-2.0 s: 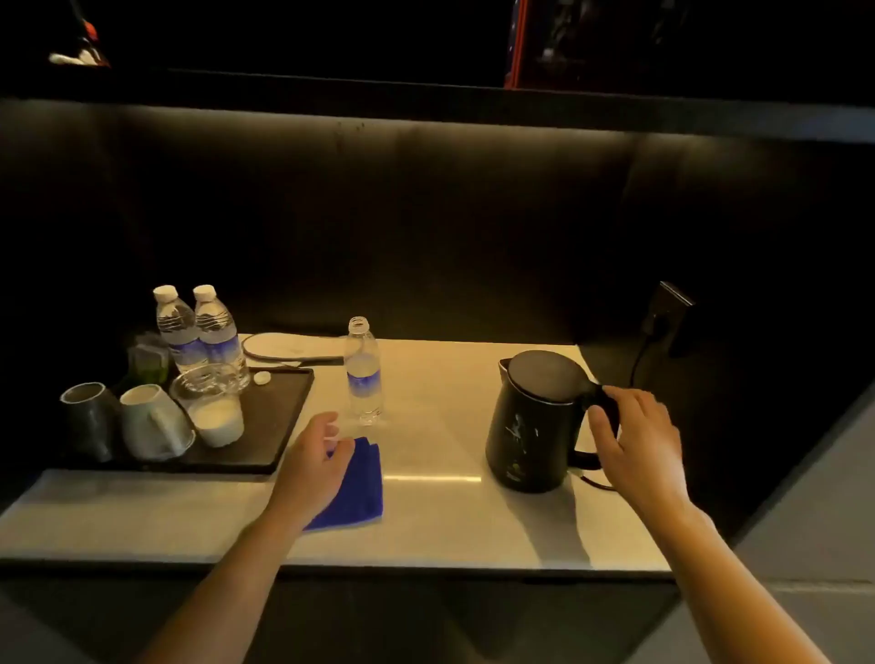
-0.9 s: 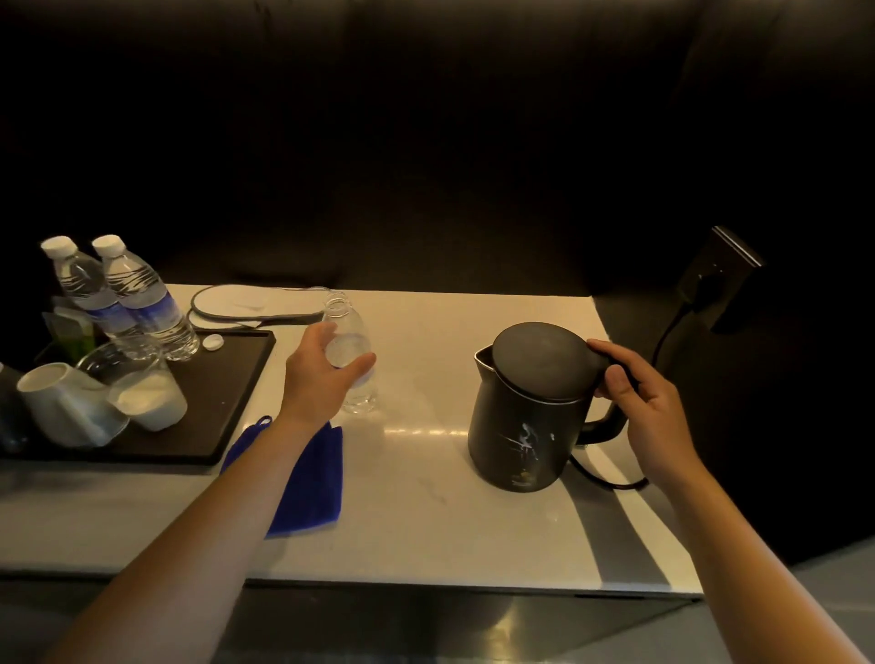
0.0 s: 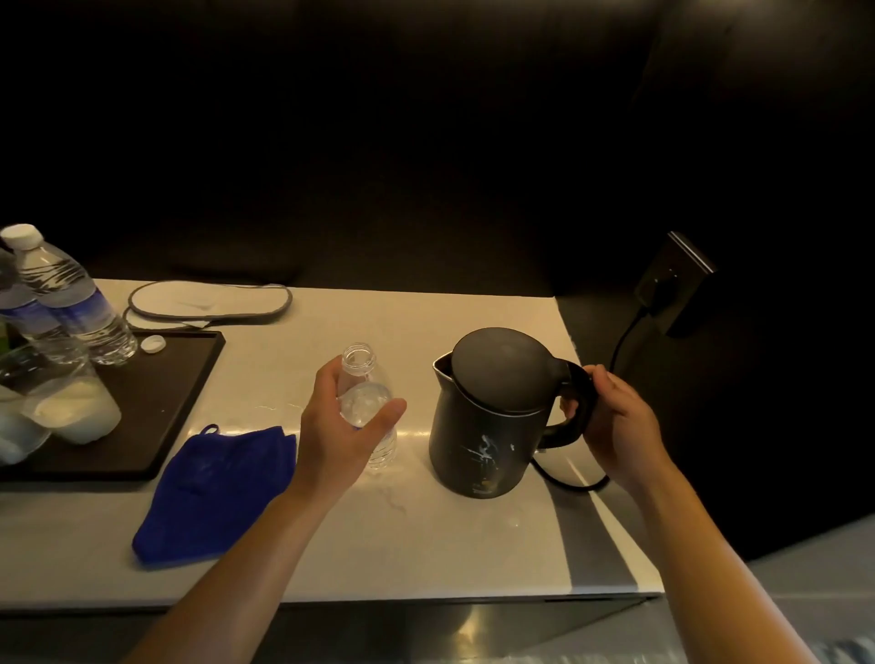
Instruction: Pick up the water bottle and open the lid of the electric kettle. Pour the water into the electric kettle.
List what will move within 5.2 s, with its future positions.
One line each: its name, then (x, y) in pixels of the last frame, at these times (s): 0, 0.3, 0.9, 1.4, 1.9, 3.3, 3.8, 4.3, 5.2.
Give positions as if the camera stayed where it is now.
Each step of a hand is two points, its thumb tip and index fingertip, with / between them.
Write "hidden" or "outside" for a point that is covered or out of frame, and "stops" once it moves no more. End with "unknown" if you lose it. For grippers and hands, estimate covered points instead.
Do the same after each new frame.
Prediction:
uncapped clear water bottle: (366, 407) (367, 405) (366, 402) (369, 399) (373, 361) (378, 355) (377, 351) (371, 338) (385, 301)
left hand: (402, 402)/(354, 359) (401, 385)/(355, 357) (397, 385)/(349, 358) (399, 385)/(352, 359) (402, 341)/(376, 303) (457, 369)/(449, 326) (459, 368)/(448, 330) (455, 360)/(443, 320) (461, 363)/(441, 324)
right hand: (593, 367)/(565, 382) (591, 371)/(565, 380) (548, 372)/(559, 318) (586, 358)/(547, 340) (581, 353)/(550, 347) (579, 356)/(580, 327) (578, 345)/(562, 321) (590, 352)/(556, 325) (575, 353)/(564, 320)

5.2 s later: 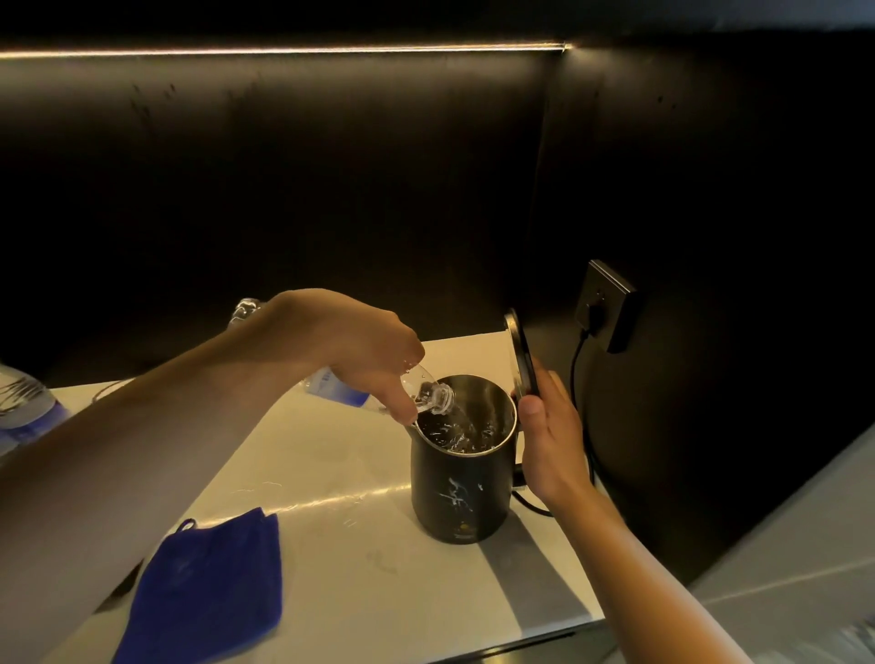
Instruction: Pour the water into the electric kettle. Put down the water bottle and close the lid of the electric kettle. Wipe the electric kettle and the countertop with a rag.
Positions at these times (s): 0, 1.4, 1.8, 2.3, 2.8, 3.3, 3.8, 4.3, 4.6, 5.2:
uncapped clear water bottle: (342, 367) (284, 415) (290, 423) stops
blue rag: (205, 586) (205, 586) (205, 586) (205, 586) (205, 586) (178, 601) (189, 595) (300, 570) (394, 519) (403, 498)
left hand: (420, 413)/(399, 378) (308, 413)/(271, 381) (319, 432)/(275, 389) (311, 453)/(256, 408) (268, 538)/(250, 526) (268, 534)/(244, 510) (272, 564)/(246, 526) (314, 519)/(322, 497) (430, 465)/(408, 423) (397, 468)/(400, 439)
right hand: (521, 386)/(512, 355) (529, 388)/(508, 383) (532, 388)/(516, 376) (528, 392)/(519, 366) (495, 376)/(491, 336) (446, 421)/(464, 365) (436, 428)/(461, 366) (437, 431)/(466, 370) stops

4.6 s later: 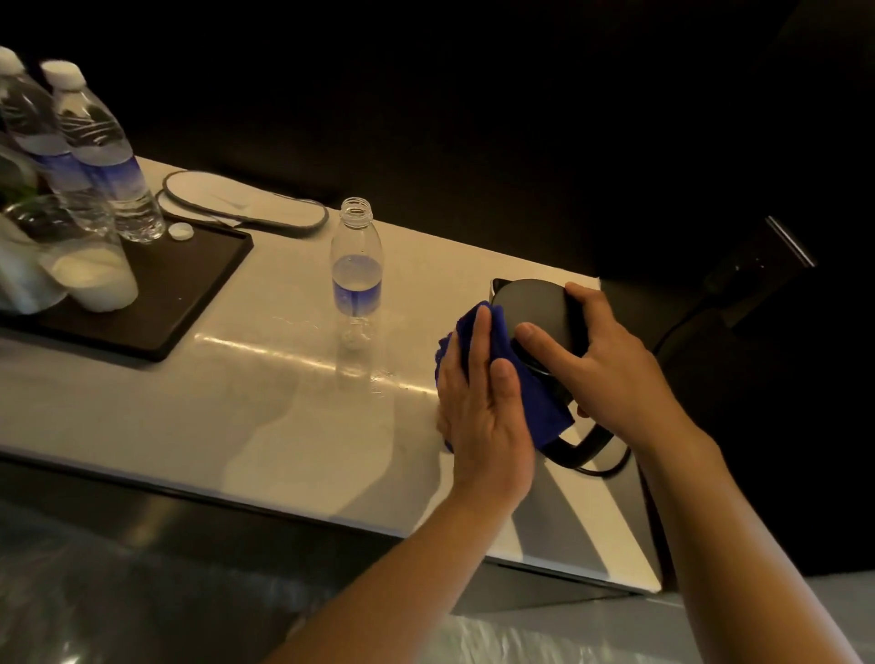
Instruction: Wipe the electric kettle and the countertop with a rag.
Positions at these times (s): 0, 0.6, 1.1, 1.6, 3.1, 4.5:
blue rag: (498, 379) (475, 373) (505, 359) (489, 359) (490, 349) (312, 439)
left hand: (502, 359)/(490, 308) (449, 354)/(458, 330) (489, 348)/(478, 311) (458, 332)/(482, 325) (474, 312)/(507, 328) (306, 384)/(303, 378)
right hand: (521, 331)/(563, 284) (523, 335)/(559, 282) (529, 337)/(557, 279) (547, 335)/(545, 266) (546, 335)/(547, 261) (551, 333)/(559, 269)

